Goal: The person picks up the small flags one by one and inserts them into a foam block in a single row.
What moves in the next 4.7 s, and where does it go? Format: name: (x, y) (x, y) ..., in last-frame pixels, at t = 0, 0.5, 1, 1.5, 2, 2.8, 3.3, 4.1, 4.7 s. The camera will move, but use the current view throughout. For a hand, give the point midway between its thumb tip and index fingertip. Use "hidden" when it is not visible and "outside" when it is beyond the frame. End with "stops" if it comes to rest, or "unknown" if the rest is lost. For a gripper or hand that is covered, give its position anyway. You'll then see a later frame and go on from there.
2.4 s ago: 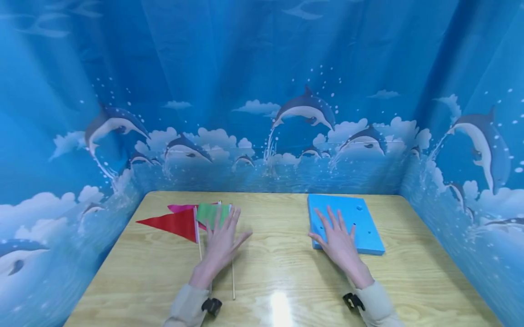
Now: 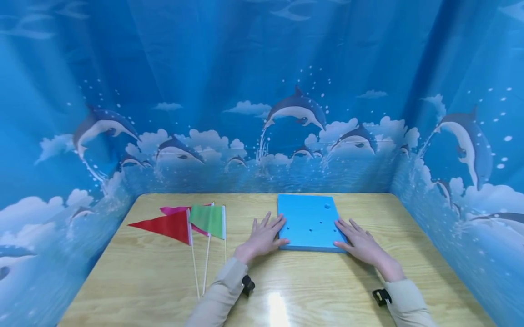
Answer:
blue foam block: (310, 222) (292, 224) (278, 230) (276, 239) stops
green flag on stick: (213, 221) (213, 221) (213, 221) (213, 221) (213, 221) (213, 221) (216, 220) (217, 216) (235, 194)
left hand: (287, 229) (269, 233) (254, 240) unknown

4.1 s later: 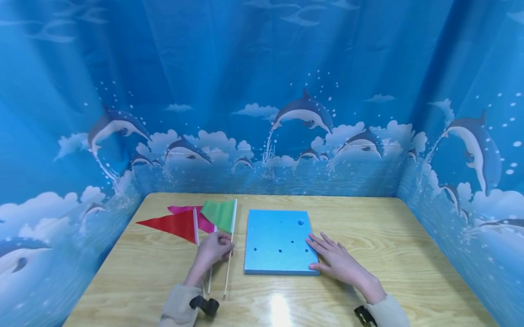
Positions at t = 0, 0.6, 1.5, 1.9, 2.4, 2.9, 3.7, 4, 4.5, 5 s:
green flag on stick: (224, 215) (242, 194) (291, 174) (303, 181) (308, 188) (313, 190) stops
left hand: (231, 243) (247, 223) (298, 209) (309, 213) (312, 219) (314, 221) (298, 216) (268, 209) (220, 216) (213, 244)

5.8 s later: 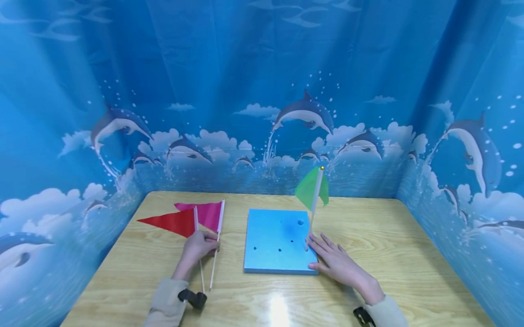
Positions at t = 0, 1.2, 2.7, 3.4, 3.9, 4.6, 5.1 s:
pink flag on stick: (211, 215) (250, 171) (278, 188) stops
left hand: (216, 244) (262, 206) (283, 220) (283, 219) (247, 209) (196, 237) (199, 250)

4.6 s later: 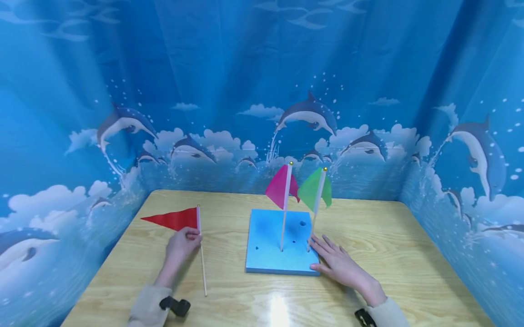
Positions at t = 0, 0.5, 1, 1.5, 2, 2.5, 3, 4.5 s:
red flag on stick: (184, 220) (192, 219) (195, 218) (199, 216) (219, 187) (234, 170) (247, 177) (253, 188)
left hand: (198, 236) (202, 248) (200, 247) (203, 245) (221, 218) (245, 204) (255, 209) (259, 219)

